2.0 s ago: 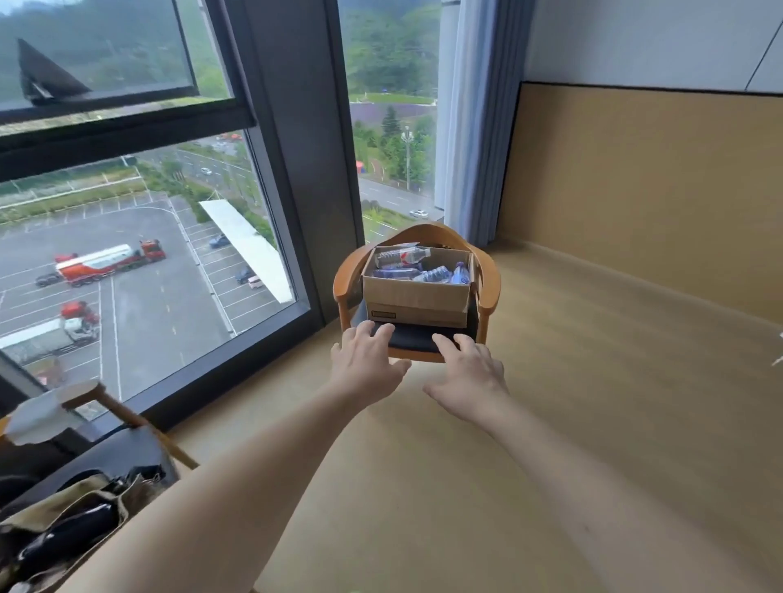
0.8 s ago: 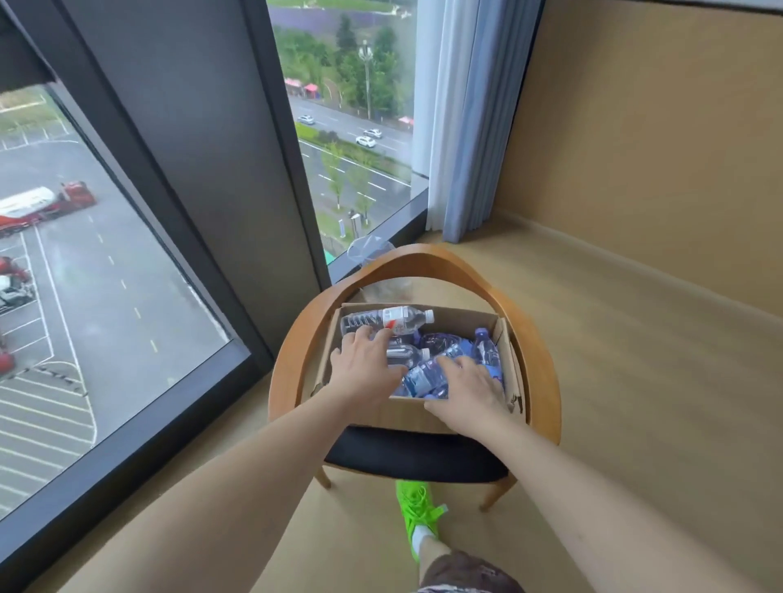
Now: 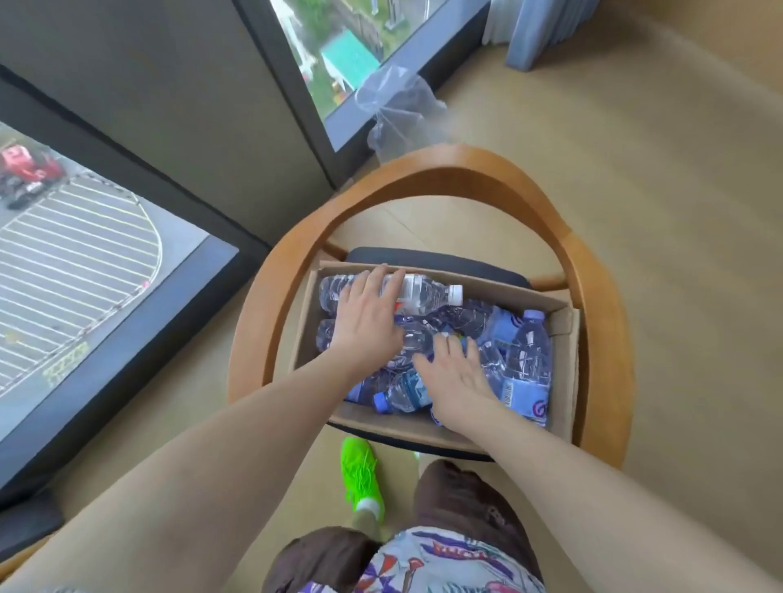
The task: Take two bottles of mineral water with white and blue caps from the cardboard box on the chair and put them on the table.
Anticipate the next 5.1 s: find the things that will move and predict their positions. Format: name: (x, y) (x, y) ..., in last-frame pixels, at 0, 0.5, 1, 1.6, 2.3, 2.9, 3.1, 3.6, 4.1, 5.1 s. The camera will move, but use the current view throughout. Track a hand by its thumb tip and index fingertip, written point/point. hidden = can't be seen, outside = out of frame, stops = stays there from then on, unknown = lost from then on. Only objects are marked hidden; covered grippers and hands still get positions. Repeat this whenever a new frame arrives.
white-capped water bottle with red and white label: (389, 293) (387, 310) (378, 315) outside hidden hidden hidden hidden hidden hidden
blue-capped water bottle with dark teal label: (422, 386) (422, 386) (407, 370) (97, 578) hidden hidden hidden hidden hidden hidden
left hand: (398, 324)/(396, 272) (385, 334)/(394, 302) (387, 330)/(381, 280) outside unknown
right hand: (446, 398)/(425, 360) (440, 385)/(430, 367) (409, 388)/(410, 355) (145, 590)/(128, 542) unknown

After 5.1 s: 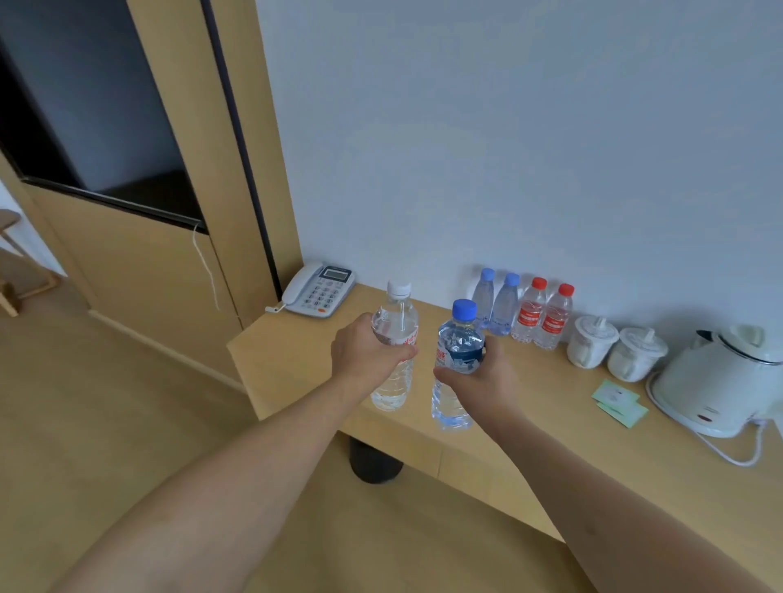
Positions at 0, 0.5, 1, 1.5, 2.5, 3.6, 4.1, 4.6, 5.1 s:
white-capped water bottle with red and white label: (394, 346) (385, 277) (413, 272) (425, 269) (432, 260) (417, 259) hidden hidden hidden
blue-capped water bottle with dark teal label: (458, 364) (426, 293) (441, 279) (440, 269) (444, 262) (438, 264) hidden hidden hidden
left hand: (420, 347)/(394, 329) (404, 290)/(391, 275) (419, 292)/(418, 274) (432, 288)/(429, 275) (436, 280)/(429, 262) (573, 371)/(603, 332) outside unknown
right hand: (438, 369)/(464, 342) (421, 308)/(442, 289) (436, 297)/(449, 280) (449, 285)/(452, 260) (462, 277)/(463, 252) (557, 392)/(632, 370) unknown

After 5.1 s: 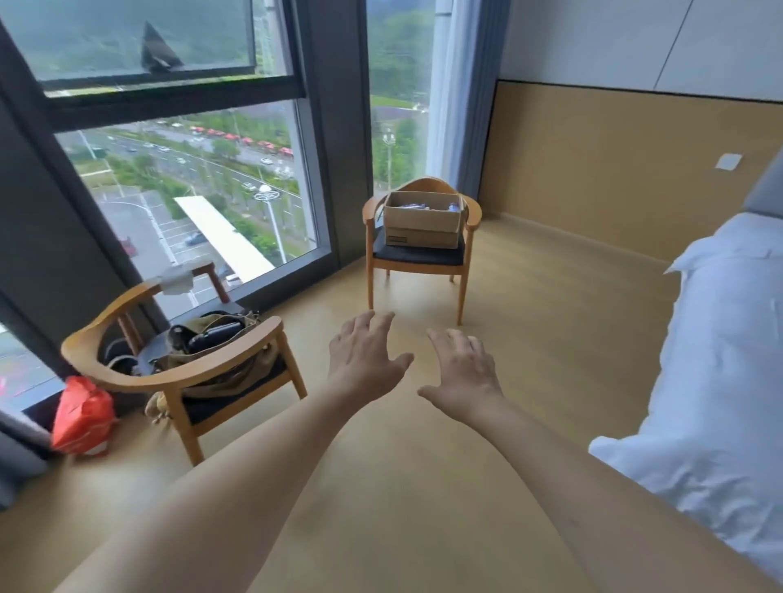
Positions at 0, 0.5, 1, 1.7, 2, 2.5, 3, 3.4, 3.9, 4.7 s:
slim clear white-capped water bottle: hidden hidden (413, 209) (413, 209) (413, 209) (413, 209) (413, 209) (411, 208) (415, 204) (388, 166)
Ganten water bottle with lavender-blue cap and label: hidden hidden (454, 212) (454, 212) (454, 212) (454, 212) (449, 215) (446, 219) (436, 214) (395, 176)
left hand: (412, 352)/(390, 310) (421, 254)/(406, 229) (430, 201)/(418, 186) (424, 167)/(418, 160) (418, 178)/(410, 172) (422, 195)/(415, 193) (420, 216)/(418, 212) (416, 217)/(416, 213) (419, 212)/(420, 211) (394, 166)/(388, 168)
right hand: (417, 386)/(431, 329) (428, 275)/(440, 242) (434, 220)/(442, 200) (424, 182)/(433, 170) (426, 190)/(435, 183) (442, 205)/(452, 201) (440, 215)/(451, 210) (441, 218)/(450, 215) (433, 214)/(438, 211) (388, 177)/(394, 175)

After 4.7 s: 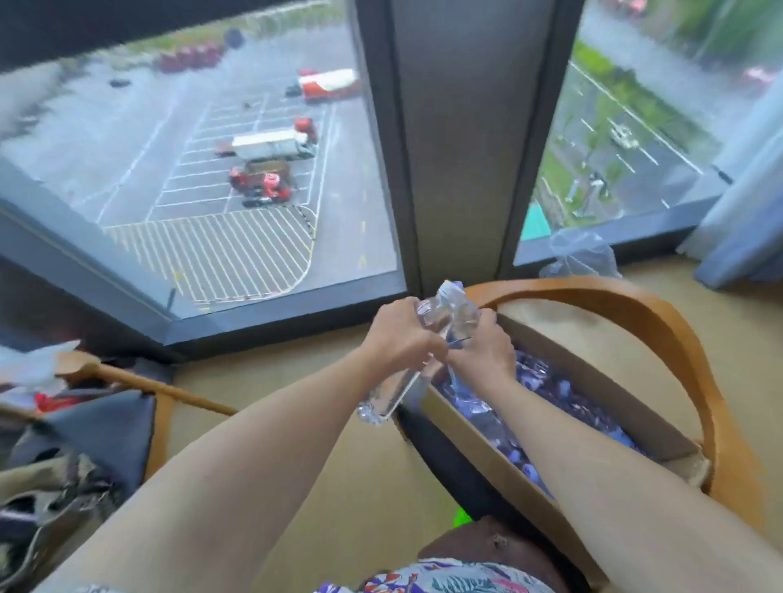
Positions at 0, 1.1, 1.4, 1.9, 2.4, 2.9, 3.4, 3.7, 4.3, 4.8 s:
slim clear white-capped water bottle: (401, 364) outside hidden hidden hidden hidden hidden hidden hidden hidden
Ganten water bottle with lavender-blue cap and label: (465, 336) outside outside hidden hidden hidden hidden hidden hidden hidden
left hand: (440, 353)/(426, 340) outside unknown
right hand: (431, 346)/(469, 327) outside outside unknown

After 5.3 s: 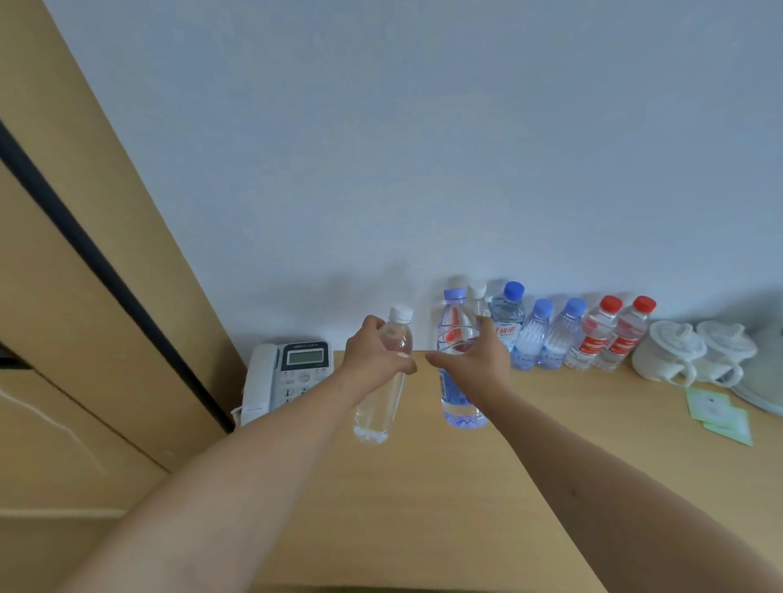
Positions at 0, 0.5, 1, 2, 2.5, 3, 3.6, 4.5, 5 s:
slim clear white-capped water bottle: (384, 374) (417, 358) (428, 338) (435, 322) stops
Ganten water bottle with lavender-blue cap and label: (460, 359) (476, 364) (482, 365) (462, 368) (416, 373) (398, 355) (393, 344) (392, 337) (393, 335)
left hand: (416, 369)/(390, 335) (425, 371)/(419, 328) (445, 340)/(431, 306) (447, 324)/(428, 299) (382, 328)/(380, 307) (353, 319)/(355, 300) (341, 320)/(345, 303) stops
right hand: (427, 356)/(462, 326) (445, 359)/(478, 330) (454, 360)/(485, 335) (436, 373)/(466, 337) (407, 385)/(408, 349) (394, 352)/(387, 324) (392, 329)/(378, 311) (387, 329)/(391, 308) (407, 312)/(390, 304)

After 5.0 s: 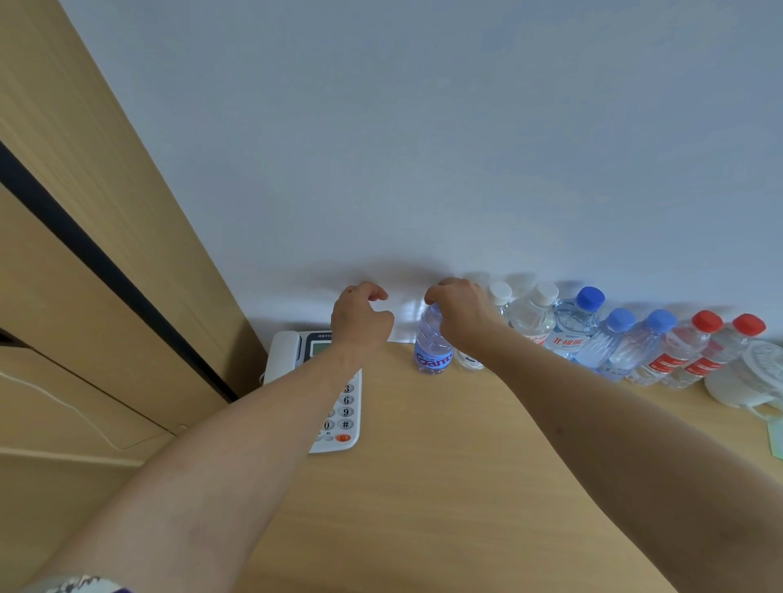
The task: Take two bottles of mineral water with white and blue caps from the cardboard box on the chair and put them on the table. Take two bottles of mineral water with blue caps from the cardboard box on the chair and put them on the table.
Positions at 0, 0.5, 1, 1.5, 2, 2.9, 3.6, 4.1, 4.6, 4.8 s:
left hand: (380, 318)/(385, 297) (387, 312)/(392, 285) (488, 357)/(505, 319) outside unknown
right hand: (454, 313)/(432, 301) (459, 317)/(447, 285) (547, 394)/(571, 345) outside unknown

